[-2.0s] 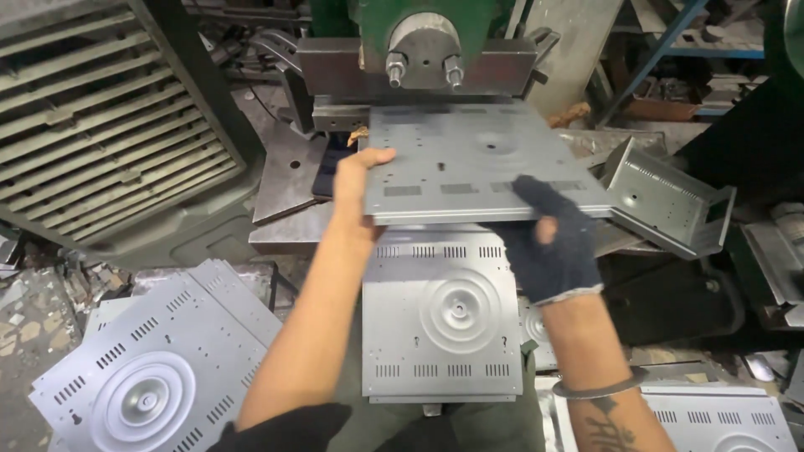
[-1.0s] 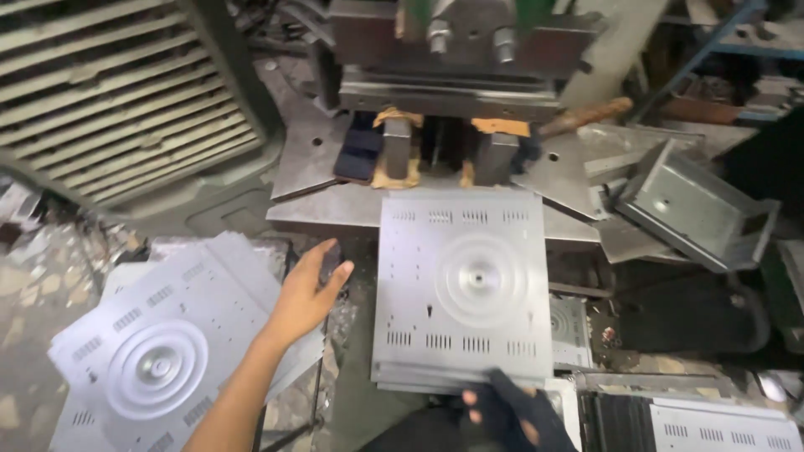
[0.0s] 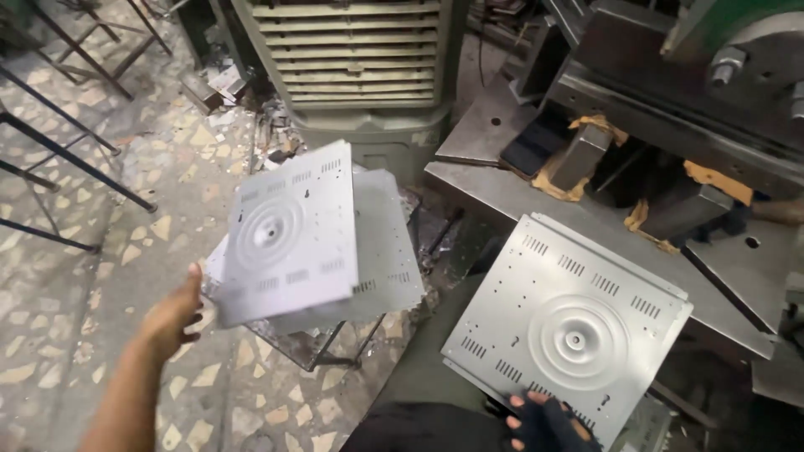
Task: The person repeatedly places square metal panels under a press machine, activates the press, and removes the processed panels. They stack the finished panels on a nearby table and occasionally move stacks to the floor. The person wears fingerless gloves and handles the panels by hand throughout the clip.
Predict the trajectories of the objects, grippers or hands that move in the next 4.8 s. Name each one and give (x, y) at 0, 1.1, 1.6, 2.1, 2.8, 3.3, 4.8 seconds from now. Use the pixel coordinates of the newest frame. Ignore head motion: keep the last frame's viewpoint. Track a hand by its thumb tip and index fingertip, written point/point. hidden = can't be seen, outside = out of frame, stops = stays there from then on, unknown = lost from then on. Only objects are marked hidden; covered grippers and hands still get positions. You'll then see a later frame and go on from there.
square slotted metal panel: (568, 326) (649, 379) stops
square slotted metal panel: (286, 236) (517, 194) outside outside outside outside outside
left hand: (187, 266)/(204, 284) (394, 238)/(390, 191) (698, 205)/(637, 181) (733, 223)/(741, 228) (668, 269)/(656, 254) (672, 265)/(702, 240) (602, 170)/(586, 175)
right hand: (551, 401)/(533, 395) (558, 392)/(554, 348) (744, 299)/outside (723, 283)/(795, 276) (654, 343)/(653, 321) outside (662, 294)/(704, 280)

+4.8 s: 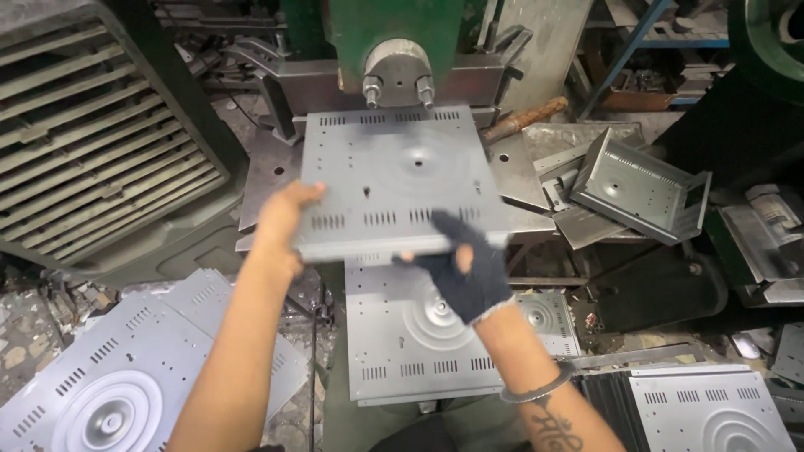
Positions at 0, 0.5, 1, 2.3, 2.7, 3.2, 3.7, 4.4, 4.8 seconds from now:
square slotted metal panel: (400, 180) (421, 289) (420, 310) (439, 323) (439, 323) (439, 323) (439, 323) (439, 323) hidden
square slotted metal panel: (123, 395) (113, 407) hidden (432, 161) (434, 176) (483, 223) (438, 154) (426, 184) (438, 294)
left hand: (319, 183)/(324, 188) (165, 415)/(92, 426) unknown
right hand: (421, 246)/(441, 219) (477, 396)/(475, 368) (462, 386)/(440, 397) (458, 226)/(492, 196) (500, 268)/(486, 240) (584, 296)/(584, 262) (476, 217)/(510, 191) (510, 269)/(498, 245) (515, 373)/(491, 375)

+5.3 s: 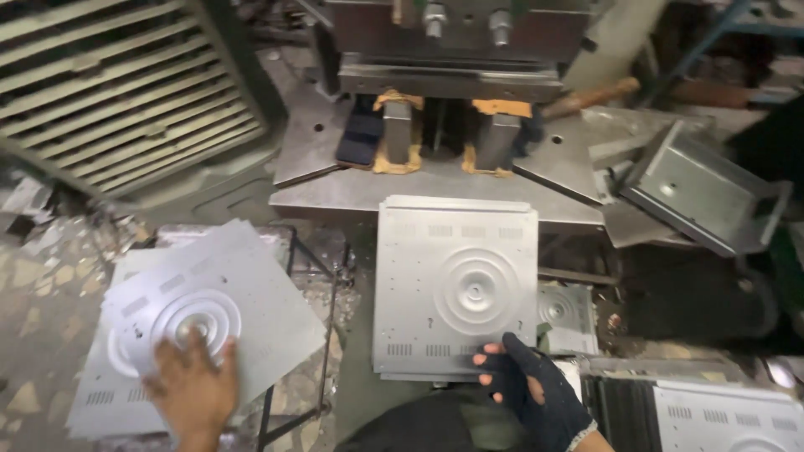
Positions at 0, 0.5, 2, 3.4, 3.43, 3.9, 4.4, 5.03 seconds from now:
square slotted metal panel: (456, 289) (446, 282) (495, 311) (495, 311) (495, 311) (495, 311) (495, 311) hidden
square slotted metal panel: (211, 320) (183, 344) (503, 129) (519, 161) (518, 151) (513, 127) (489, 156) (458, 288)
left hand: (227, 342)/(182, 333) (102, 418)/(115, 446) (493, 144)/(496, 174) (400, 158)/(399, 156) (405, 146)/(398, 146) (409, 113)/(389, 122) (406, 173)/(401, 167) (277, 259)/(261, 250)
right hand: (512, 340)/(489, 351) (484, 344)/(464, 354) (502, 208)/(550, 177) (573, 249)/(585, 217) (561, 230)/(587, 205) (542, 192)/(584, 169) (549, 244)/(540, 233) (526, 374)/(505, 393)

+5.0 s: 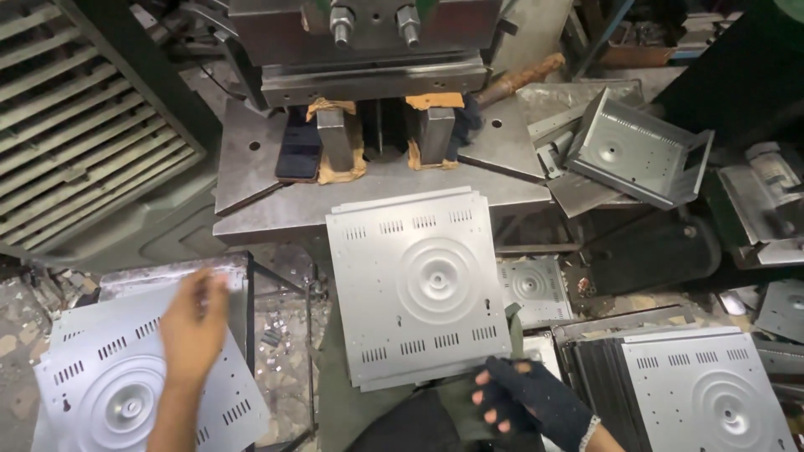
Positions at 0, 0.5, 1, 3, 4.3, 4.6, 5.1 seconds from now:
square slotted metal panel: (418, 289) (426, 294) (421, 340) (421, 340) (421, 340) hidden hidden
square slotted metal panel: (148, 389) (223, 304) (296, 221) (443, 182) (432, 183) (419, 295) (411, 300)
right hand: (495, 362)/(479, 385) (480, 333)/(460, 343) (434, 302)/(399, 274) (531, 279)/(521, 245) (475, 288)/(475, 268) (471, 361)/(453, 375) (470, 359)/(450, 366)

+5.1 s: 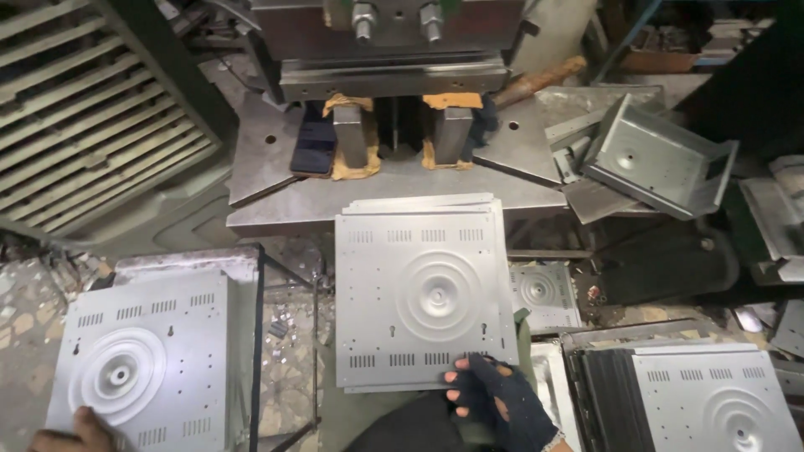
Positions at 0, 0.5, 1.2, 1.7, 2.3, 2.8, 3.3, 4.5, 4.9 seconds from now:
square slotted metal panel: (421, 299) (423, 292) (431, 286) (424, 282) (425, 286) (420, 287) (417, 302) (448, 317) (448, 317)
square slotted metal panel: (141, 370) (149, 373) (118, 374) (110, 382) (106, 394) (120, 435) (74, 292) (454, 132) (451, 133)
left hand: (81, 404)/(60, 432) (70, 415)/outside (227, 280)/(201, 262) (220, 296)/(208, 279) (108, 383)/(71, 390) outside outside (405, 173)/(382, 191) (404, 170)/(383, 186)
right hand: (478, 359)/(458, 366) (466, 352)/(450, 359) (477, 351)/(463, 357) (493, 353)/(476, 354) (485, 352)/(469, 357) (470, 348)/(453, 355) (436, 353)/(420, 359) (474, 204)/(514, 173) (473, 207)/(512, 175)

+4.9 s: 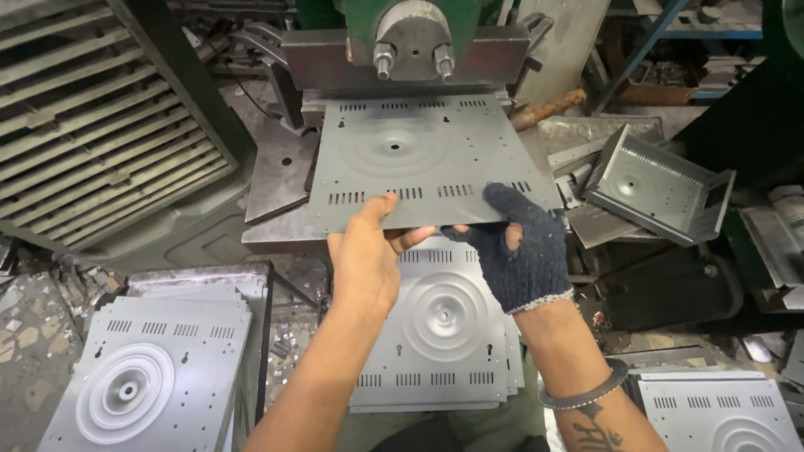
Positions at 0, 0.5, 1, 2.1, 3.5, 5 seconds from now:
square slotted metal panel: (425, 163) (427, 180) (453, 243) (431, 188) (441, 316) (407, 315)
square slotted metal panel: (151, 383) (151, 383) (151, 383) (151, 383) (123, 398) (128, 391)
left hand: (393, 194)/(376, 208) (397, 237)/(394, 223) (366, 226)/(366, 202) (359, 196)/(358, 189) (229, 323)/(221, 305) outside
right hand: (460, 229)/(496, 200) (492, 286)/(484, 258) (509, 324)/(524, 287) (462, 271)/(455, 253) (455, 390)/(446, 400) (215, 408)/(223, 405)

